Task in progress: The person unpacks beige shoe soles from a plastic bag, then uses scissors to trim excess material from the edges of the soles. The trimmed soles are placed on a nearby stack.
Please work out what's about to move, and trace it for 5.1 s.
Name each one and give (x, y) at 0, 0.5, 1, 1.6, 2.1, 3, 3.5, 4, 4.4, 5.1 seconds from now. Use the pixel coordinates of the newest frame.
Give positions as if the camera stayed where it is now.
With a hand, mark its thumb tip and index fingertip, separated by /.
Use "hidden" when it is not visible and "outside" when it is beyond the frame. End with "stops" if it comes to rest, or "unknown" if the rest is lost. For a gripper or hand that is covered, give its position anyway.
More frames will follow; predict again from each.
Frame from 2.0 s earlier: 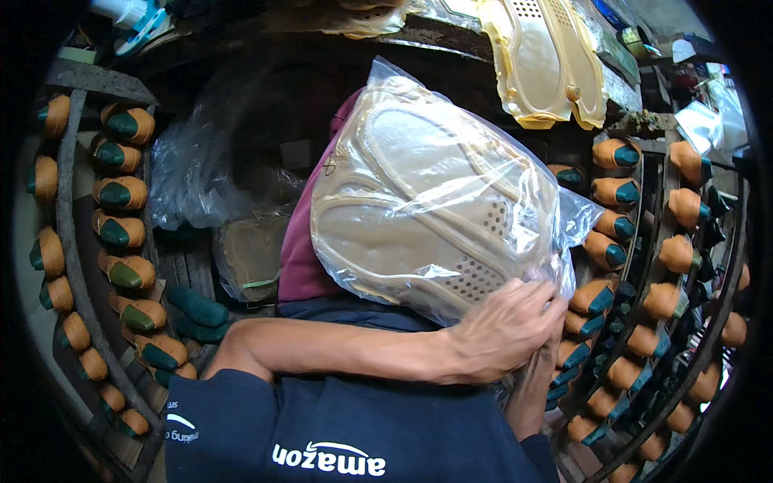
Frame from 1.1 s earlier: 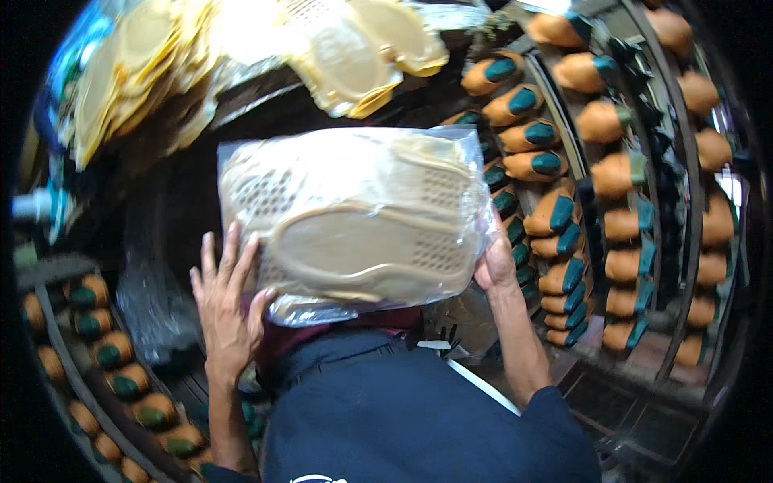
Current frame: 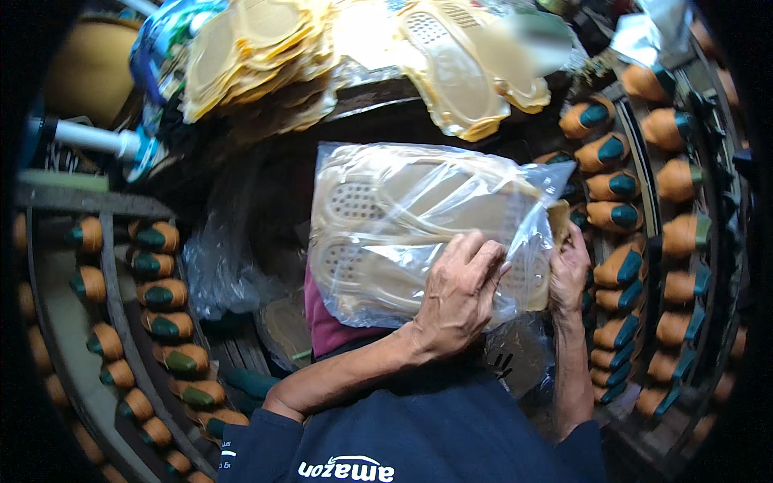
clear plastic bag of beige soles: (429, 232) (449, 242) (435, 239) (415, 234) (413, 233) (425, 227) (427, 222) (422, 224) (476, 248) (595, 288)
left hand: (506, 266)/(502, 260) (473, 239)/(470, 215) (408, 245)/(442, 226) (418, 221)/(439, 186) (408, 206)/(436, 184) (409, 208)/(438, 184) (408, 208)/(437, 184) (509, 248)/(532, 205) (520, 221)/(533, 180) (618, 349)/(641, 345)
right hand: (546, 238)/(555, 214) (561, 269)/(575, 245) (566, 261)/(575, 232) (543, 251)/(546, 233) (543, 275)/(547, 257) (566, 284)/(585, 254) (565, 279)/(565, 255) (526, 247)/(527, 225) (486, 258)/(495, 240) (571, 323)/(559, 316)

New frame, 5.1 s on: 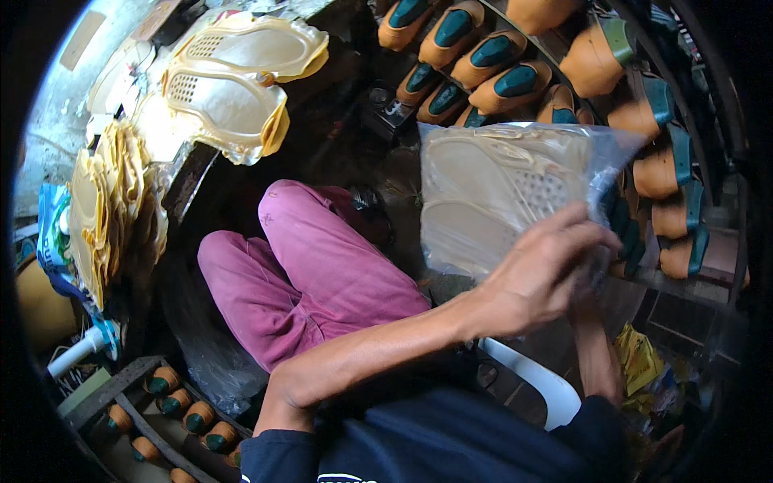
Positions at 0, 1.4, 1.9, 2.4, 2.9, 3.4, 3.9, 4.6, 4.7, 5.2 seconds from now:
clear plastic bag of beige soles: (513, 199) (450, 225) stops
clear plastic bag of beige soles: hidden (520, 281) (524, 301) (478, 296) (191, 445) (196, 363) (205, 319) (173, 328) (169, 327) (204, 297)
left hand: (580, 267)/(613, 246) (400, 188)/(395, 178) (404, 193)/(404, 182) (428, 252)/(437, 255) (308, 279)/(279, 239) (196, 271)/(160, 248) (293, 298)/(261, 260) (226, 322)/(217, 286) (202, 311)/(188, 272) (232, 268)/(201, 231)
right hand: (521, 243)/(507, 238) (477, 243)/(488, 237) (524, 316)/(533, 320) (532, 343)/(550, 346) unknown

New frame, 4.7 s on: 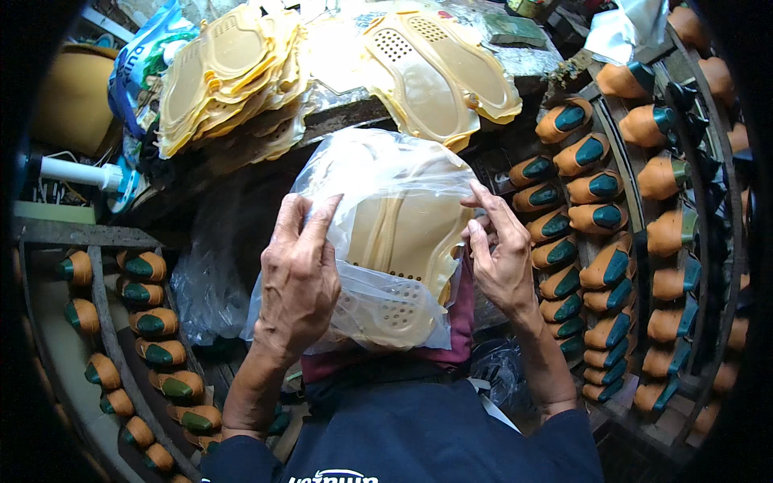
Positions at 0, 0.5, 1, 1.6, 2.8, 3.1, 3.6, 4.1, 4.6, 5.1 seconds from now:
clear plastic bag of beige soles: (377, 242) (387, 235) (384, 240) (358, 242) (344, 267) (344, 267) (441, 262) (374, 302) (436, 296) (509, 281)
bunch of untrimmed beige sole sheets: (437, 72) (437, 72) (437, 72) (438, 71) (473, 253) (491, 261) (495, 303) (481, 283) (508, 253) (460, 247)
left hand: (324, 242)/(343, 199) (347, 222)/(343, 171) (343, 220)/(345, 168) (338, 227)/(337, 175) (372, 261)/(390, 239) (438, 279)/(448, 269) (406, 222)/(395, 197) (346, 263)/(370, 176) (394, 271)/(419, 156) (451, 303)/(430, 176)
right hand: (476, 228)/(470, 187) (473, 211)/(468, 174) (441, 189)/(446, 152) (478, 114)/(468, 111) (556, 186)/(517, 148) (595, 239)/(540, 209) (521, 309)/(507, 304) (529, 284)/(514, 280) (522, 263)/(514, 252) (461, 260)/(456, 248)

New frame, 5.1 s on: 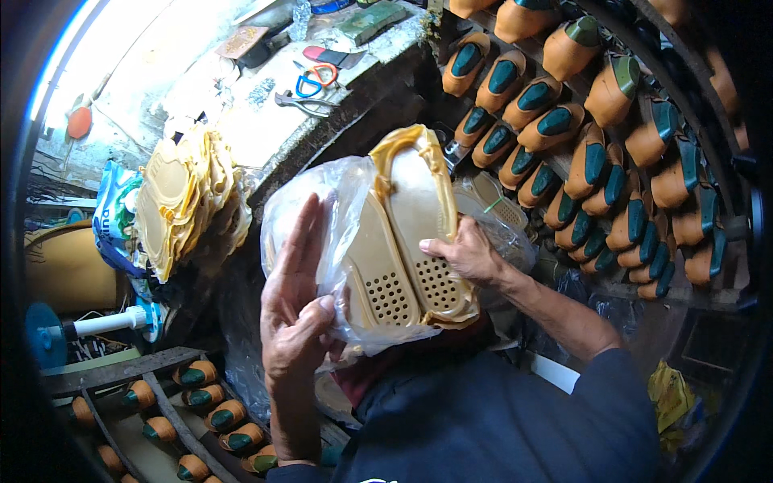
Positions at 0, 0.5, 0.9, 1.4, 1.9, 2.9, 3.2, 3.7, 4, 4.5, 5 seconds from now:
clear plastic bag of beige soles: (338, 260) (358, 254) (371, 244) (384, 248) (373, 266) (359, 273) (361, 273) (383, 259) (392, 257) (492, 200) (536, 288)
bunch of untrimmed beige sole sheets: (408, 235) (365, 247) (371, 226) (422, 217) (382, 238) (382, 280) (364, 277) (383, 269) (388, 262) hidden hidden
left hand: (340, 293)/(312, 204) (345, 308)/(340, 242) (403, 284)/(378, 216) (370, 182)/(372, 169) (294, 178)/(299, 172) (433, 123)/(414, 137) (264, 227)/(256, 212) (331, 301)/(306, 269) (315, 294)/(324, 287) (426, 257)/(428, 247) (301, 195)/(294, 185)
right hand: (418, 246)/(414, 237) (364, 267)/(369, 266) (361, 270)/(363, 260) (431, 251)/(426, 243) (398, 258)/(396, 234) (385, 252)/(411, 215) (466, 270)/(452, 261) (409, 233)/(412, 236) (373, 195)/(353, 180) (470, 143)/(460, 132) (541, 286)/(545, 287)

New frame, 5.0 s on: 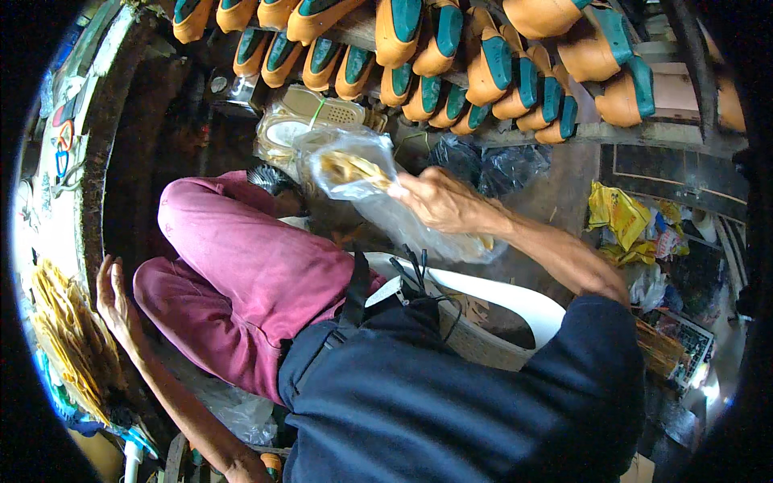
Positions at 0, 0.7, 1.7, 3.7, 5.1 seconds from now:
clear plastic bag of beige soles: (393, 199) (351, 177) (321, 182) stops
left hand: (115, 266)/(109, 257) (332, 210)/(330, 155) (269, 200)/(263, 190) (224, 367)/(216, 358) (324, 415)/(338, 427)
right hand: (392, 200)/(399, 196) (352, 137)/(352, 134) (442, 191)/(436, 162) (506, 237)/(501, 224) (313, 408)/(305, 410)

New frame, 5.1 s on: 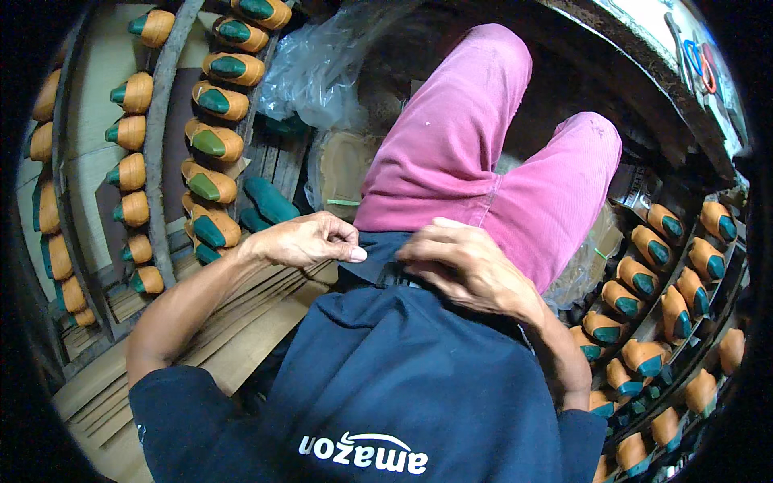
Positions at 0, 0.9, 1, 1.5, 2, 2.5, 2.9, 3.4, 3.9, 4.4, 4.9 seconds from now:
clear plastic bag of beige soles: hidden hidden hidden hidden hidden hidden hidden (575, 280) (575, 280) (575, 280) (555, 268)
clear plastic bag of beige soles: (582, 263) (582, 263) (582, 263) (582, 263) (582, 263) (547, 272) (539, 267) (532, 320) (496, 370) (489, 322) (496, 319)
left hand: (366, 255)/(339, 265) (319, 239)/(310, 249) (313, 241)/(305, 250) (311, 252)/(306, 261) (301, 246)/(299, 254) (403, 59)/(396, 44) (432, 65)/(405, 41) (483, 24)/(486, 3) (492, 38)/(485, 28) (500, 37)/(491, 27) (488, 39)/(480, 28)
right hand: (416, 277)/(408, 258) (575, 271)/(560, 284) (546, 297)/(534, 312) (468, 345)/(462, 344) (468, 332)/(459, 330) (533, 297)/(541, 307) (520, 289)/(518, 294) (507, 350)/(500, 348) (501, 409)/(493, 413) (482, 347)/(500, 351) (540, 259)/(573, 257)

